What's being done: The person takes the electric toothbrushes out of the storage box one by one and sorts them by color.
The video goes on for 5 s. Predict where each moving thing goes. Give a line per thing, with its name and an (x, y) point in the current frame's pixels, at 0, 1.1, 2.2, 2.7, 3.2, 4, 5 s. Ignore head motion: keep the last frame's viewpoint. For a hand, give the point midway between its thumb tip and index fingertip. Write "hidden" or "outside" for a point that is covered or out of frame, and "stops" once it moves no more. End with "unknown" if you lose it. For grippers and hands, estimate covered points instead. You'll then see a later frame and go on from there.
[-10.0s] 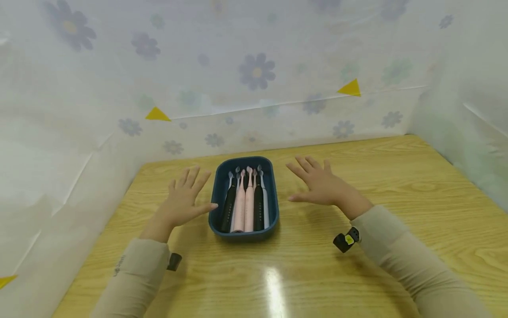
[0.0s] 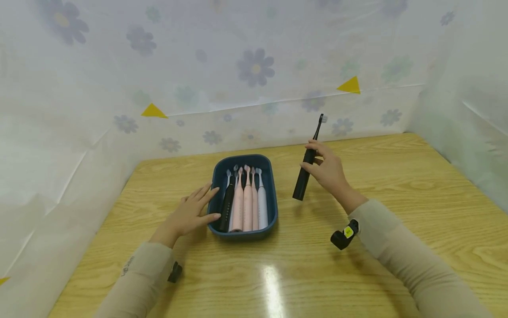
black electric toothbrush: (307, 165) (349, 159) (368, 154) (365, 155) (365, 153) (372, 147) (372, 147)
right hand: (305, 154) (348, 151) (365, 149) (363, 150) (362, 147) (371, 141) (373, 141)

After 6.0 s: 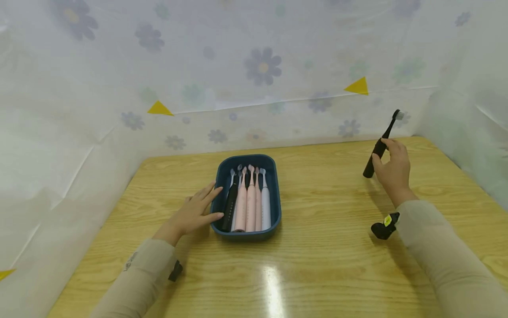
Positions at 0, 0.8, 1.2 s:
right hand: (380, 147) (376, 156) (365, 160)

